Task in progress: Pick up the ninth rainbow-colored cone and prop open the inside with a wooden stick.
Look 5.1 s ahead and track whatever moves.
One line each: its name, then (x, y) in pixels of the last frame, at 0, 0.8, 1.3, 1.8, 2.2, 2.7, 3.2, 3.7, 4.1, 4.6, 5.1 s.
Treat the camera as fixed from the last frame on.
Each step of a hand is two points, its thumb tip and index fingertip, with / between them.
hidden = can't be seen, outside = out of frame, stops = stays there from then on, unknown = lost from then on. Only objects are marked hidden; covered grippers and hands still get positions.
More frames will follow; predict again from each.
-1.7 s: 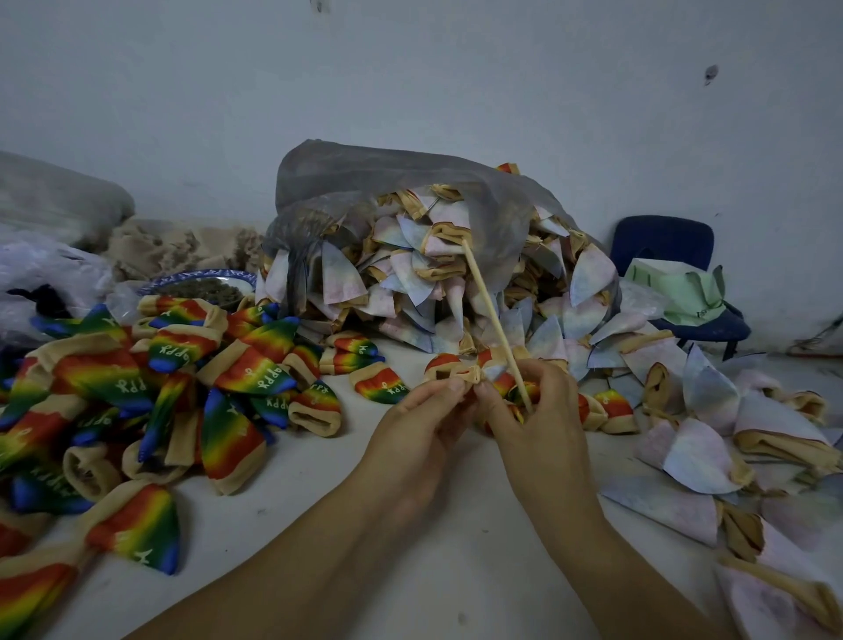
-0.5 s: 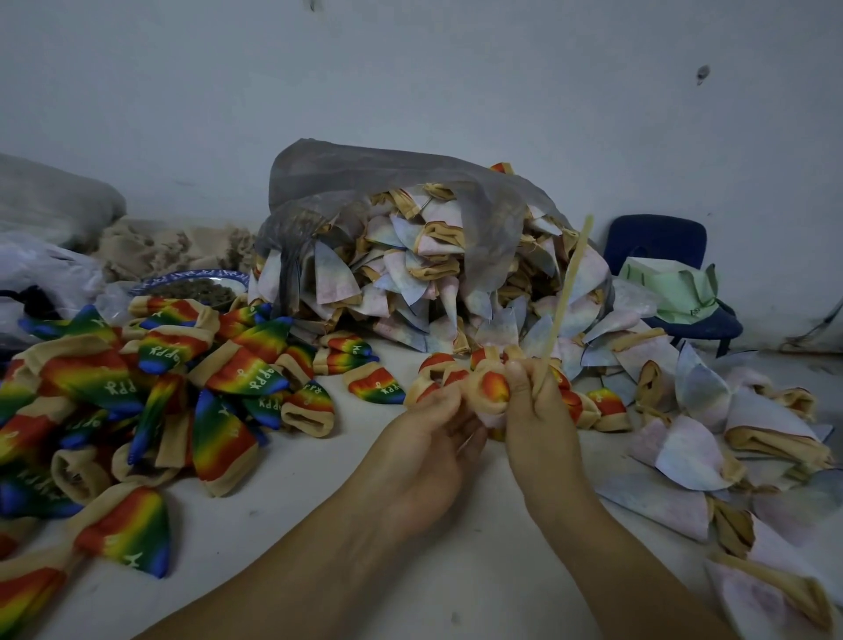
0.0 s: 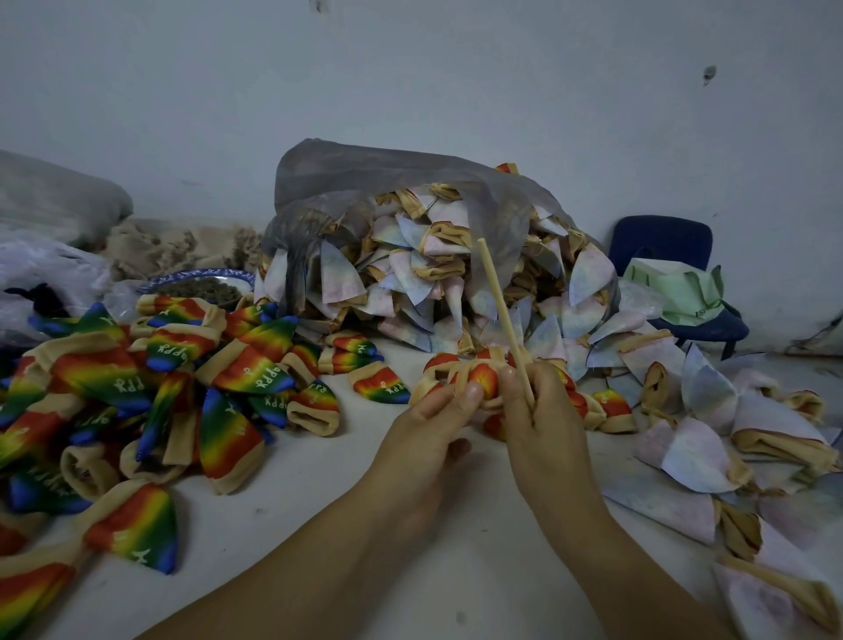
wooden stick: (508, 330) (528, 324) (551, 362) (564, 365) (563, 359) (536, 364) (451, 356) (469, 355) (458, 363) (466, 364) (524, 334)
rainbow fabric cone with tan cuff: (479, 384) (473, 390) (473, 393) (485, 393) (484, 389) (465, 407) (438, 411) (458, 407) (447, 423) (465, 425) (470, 434)
left hand: (480, 377)/(488, 377) (457, 387)/(467, 382) (465, 385)/(481, 387) (470, 375)/(491, 375) (467, 367)/(464, 359) (505, 407)/(489, 383) (421, 368)/(479, 389) (487, 391)/(490, 388) (450, 371)/(476, 392) (462, 388)/(473, 395) (435, 333)/(431, 311)
right hand: (505, 371)/(499, 387) (470, 384)/(479, 389) (497, 371)/(486, 386) (514, 368)/(502, 379) (510, 377)/(506, 383) (495, 379)/(486, 407) (448, 411)/(442, 390) (466, 403)/(472, 403) (456, 415)/(469, 427) (469, 406)/(478, 416) (523, 395)/(516, 383)

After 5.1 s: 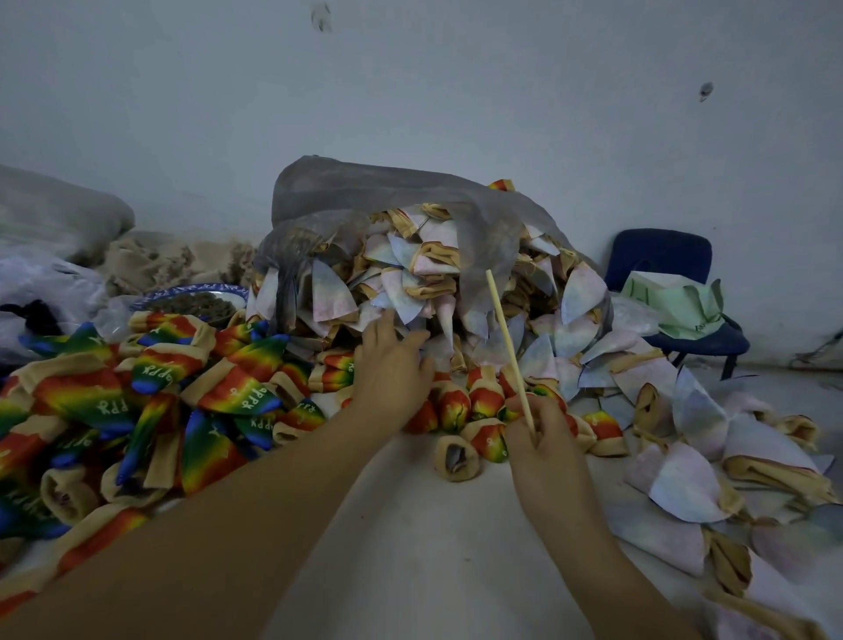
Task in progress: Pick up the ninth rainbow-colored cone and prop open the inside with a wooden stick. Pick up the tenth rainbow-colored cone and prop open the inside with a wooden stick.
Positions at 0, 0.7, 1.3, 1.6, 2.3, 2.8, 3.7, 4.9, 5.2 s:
wooden stick: (512, 356) (537, 362) (496, 356) (385, 432) (489, 361) (461, 369) (414, 392) (495, 348) (491, 347)
rainbow fabric cone with tan cuff: (402, 294) (475, 355) (460, 393) (429, 396) (462, 414) (439, 409) (423, 422) (445, 416) (440, 414)
left hand: (426, 352)/(422, 329) (436, 396)/(453, 369) (418, 388)/(436, 405) (430, 394)/(443, 396) (437, 410)/(461, 392) (410, 401)/(435, 397) (408, 404)/(423, 399) (434, 410)/(445, 412) (425, 403)/(439, 403)
right hand: (510, 418)/(504, 406) (515, 380)/(486, 402) (488, 403)/(485, 416) (433, 452)/(430, 443) (470, 411)/(462, 422) (454, 417)/(453, 441) (427, 426)/(432, 409) (467, 400)/(463, 417) (460, 400)/(454, 415)

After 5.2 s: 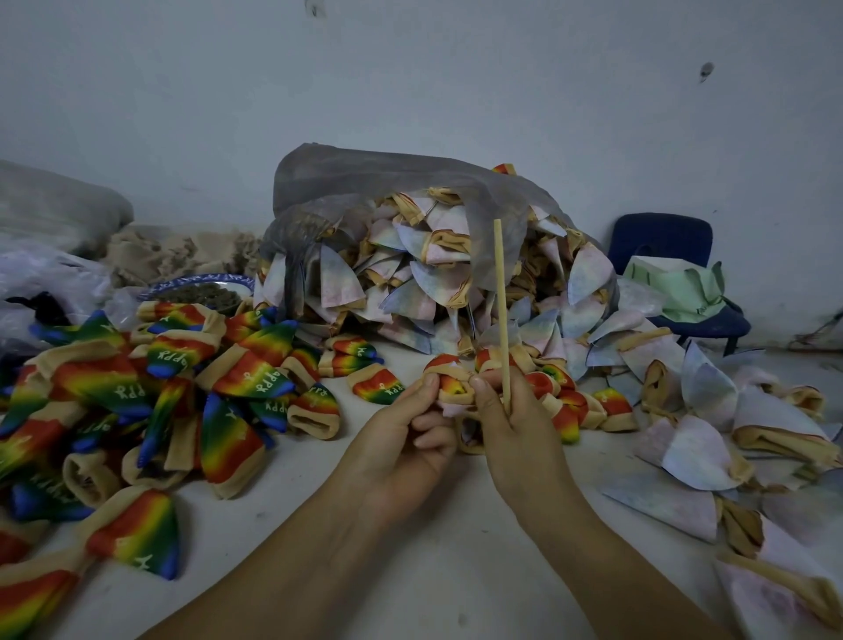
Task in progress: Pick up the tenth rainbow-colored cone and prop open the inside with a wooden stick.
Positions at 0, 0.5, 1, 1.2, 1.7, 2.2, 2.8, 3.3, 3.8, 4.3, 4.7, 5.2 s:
wooden stick: (503, 323) (478, 341) (455, 354) (546, 372) (536, 359) (542, 358) (534, 327) (540, 307) (557, 311) (577, 330) (568, 362) (511, 338)
rainbow fabric cone with tan cuff: (454, 391) (445, 397) (451, 411) (473, 404) (478, 402) (477, 393) (463, 389) stops
rainbow fabric cone with tan cuff: (669, 507) (669, 507) (669, 507) (669, 507) (669, 507) (669, 507) (669, 507) (692, 511) (598, 448) (519, 394) (509, 407) (491, 424)
left hand: (440, 380)/(454, 380) (429, 378)/(447, 387) (441, 383)/(456, 404) (456, 393)/(466, 384) (457, 402)/(469, 400) (463, 393)/(457, 399) (423, 396)/(439, 395) (601, 508)/(599, 481) (573, 489)/(549, 475) (473, 422)/(474, 427) (473, 403)/(477, 416) (483, 405)/(502, 392)
right hand: (474, 376)/(469, 391) (461, 386)/(466, 390) (467, 400)/(469, 426) (496, 388)/(491, 402) (495, 382)/(482, 385) (499, 382)/(486, 392) (529, 371)/(526, 394) (557, 355)/(551, 371) (568, 356)/(563, 378) (562, 354)/(546, 389) (529, 361)/(520, 368) (486, 382)/(484, 373)

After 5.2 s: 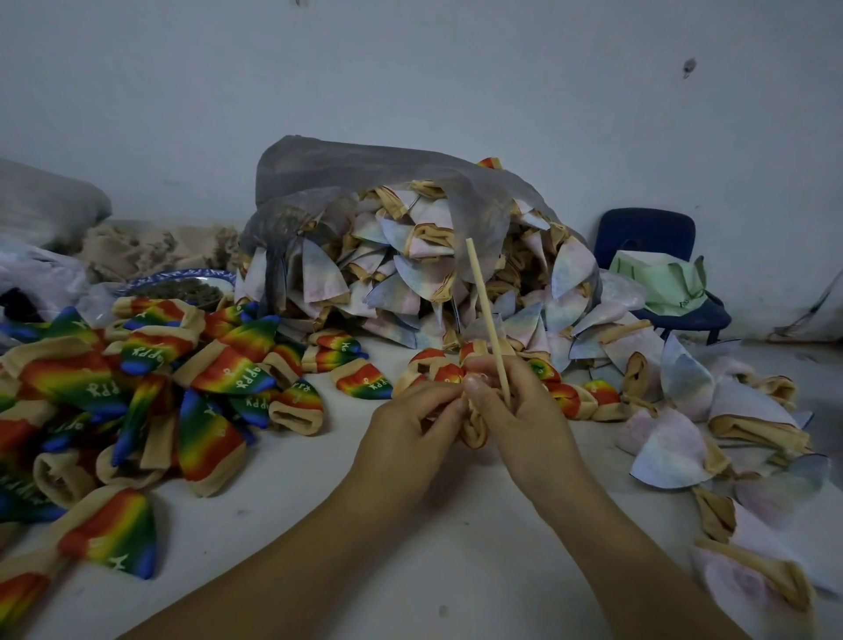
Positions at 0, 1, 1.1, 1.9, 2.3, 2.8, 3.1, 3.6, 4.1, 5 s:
wooden stick: (491, 330) (482, 333) (487, 327) (482, 331) (471, 334) (479, 331) (470, 336) (513, 361) (528, 355) (501, 329)
rainbow fabric cone with tan cuff: (472, 416) (458, 378) (455, 381) (455, 396) (452, 401) (443, 395) (436, 388) (446, 383) (457, 381) (451, 389)
left hand: (465, 397)/(483, 384) (447, 384)/(460, 379) (449, 386)/(463, 384) (457, 384)/(468, 380) (446, 382)/(472, 376) (420, 368)/(453, 373) (410, 364)/(448, 374) (424, 362)/(457, 374) (452, 392)/(465, 384) (438, 383)/(459, 379)
right hand: (467, 375)/(465, 365) (468, 382)/(467, 386) (468, 376)/(471, 387) (470, 372)/(464, 393) (462, 371)/(465, 394) (470, 376)/(464, 396) (456, 381)/(454, 387) (471, 379)/(463, 381) (486, 371)/(477, 365) (463, 372)/(466, 361)

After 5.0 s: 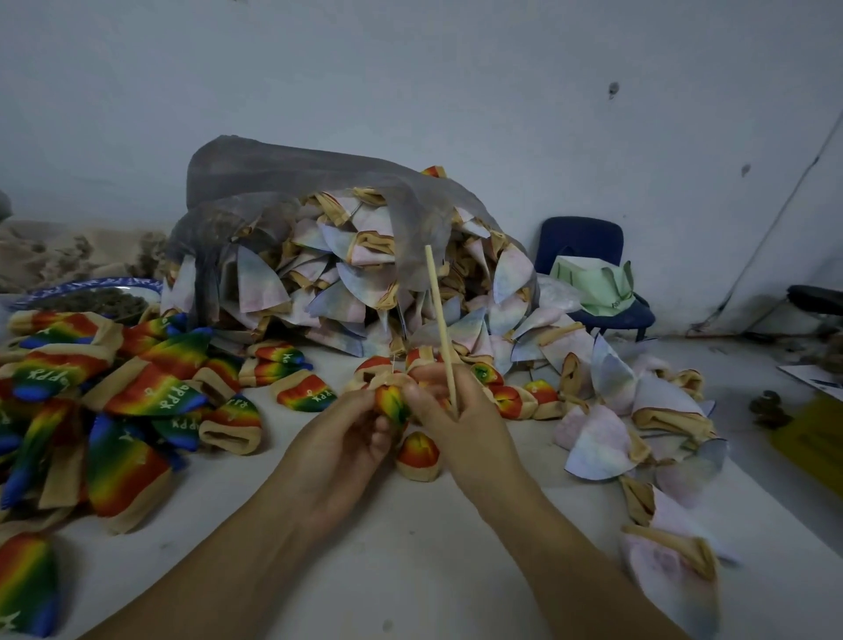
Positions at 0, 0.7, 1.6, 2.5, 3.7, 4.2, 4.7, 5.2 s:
wooden stick: (443, 337) (476, 359) (452, 385) (422, 401) (427, 411) (409, 405) (423, 402) (402, 403)
rainbow fabric cone with tan cuff: (393, 400) (412, 407) (400, 399) (350, 366) (365, 389) (363, 384) (367, 379) (360, 374)
left hand: (382, 393)/(403, 388) (394, 402)/(410, 400) (426, 381)/(417, 384) (326, 328)/(364, 331) (381, 350)/(380, 377) (376, 344)/(397, 380) (373, 344)/(403, 407) (368, 337)/(384, 374)
right hand: (406, 381)/(409, 370) (438, 387)/(433, 391) (432, 386)/(424, 409) (445, 404)/(457, 440) (427, 414)/(430, 430) (412, 410)/(416, 435) (431, 409)/(437, 432) (409, 405)/(405, 449)

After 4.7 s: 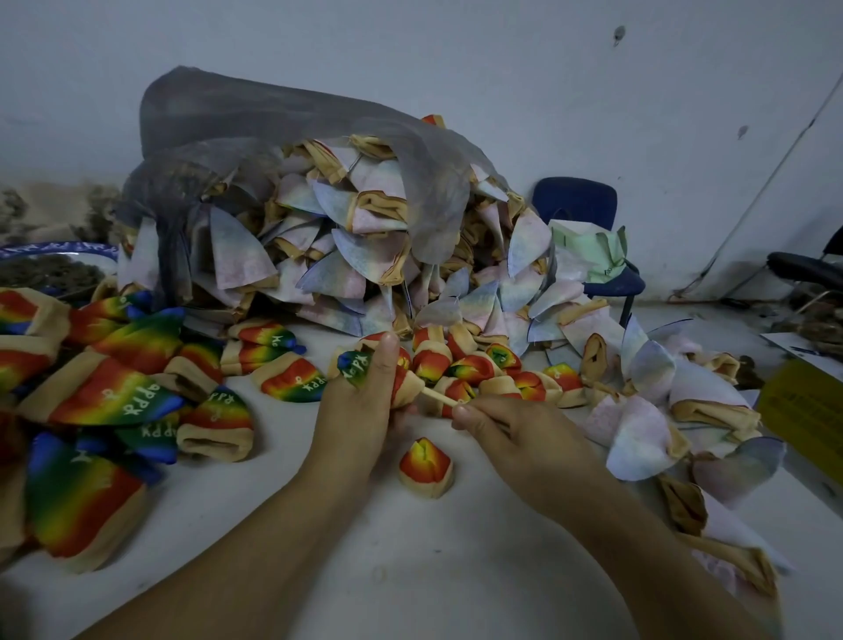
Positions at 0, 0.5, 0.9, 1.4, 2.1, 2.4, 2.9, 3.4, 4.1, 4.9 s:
wooden stick: (443, 399) (423, 403) (447, 406) (430, 408) (476, 385) (466, 379) (464, 377) (472, 370) (425, 359) (601, 296)
rainbow fabric cone with tan cuff: (425, 466) (425, 466) (444, 446) (457, 437) stops
rainbow fabric cone with tan cuff: (379, 375) (371, 369) (381, 385) (381, 375) (411, 369) (406, 360) (404, 359) (380, 349) (416, 371) (389, 351)
left hand: (387, 334)/(421, 405) (381, 325)/(400, 369) (391, 335)/(397, 410) (385, 336)/(418, 415) (415, 352)/(426, 411) (401, 349)/(426, 351) (404, 357)/(425, 354) (375, 343)/(393, 337) (412, 349)/(455, 384) (391, 340)/(401, 345)
right hand: (456, 409)/(457, 430) (431, 406)/(427, 457) (463, 410)/(476, 439) (440, 407)/(444, 437) (477, 386)/(482, 399) (482, 388)/(474, 398) (479, 380)/(472, 385) (483, 379)/(497, 398) (426, 398)/(433, 366) (540, 341)/(504, 361)

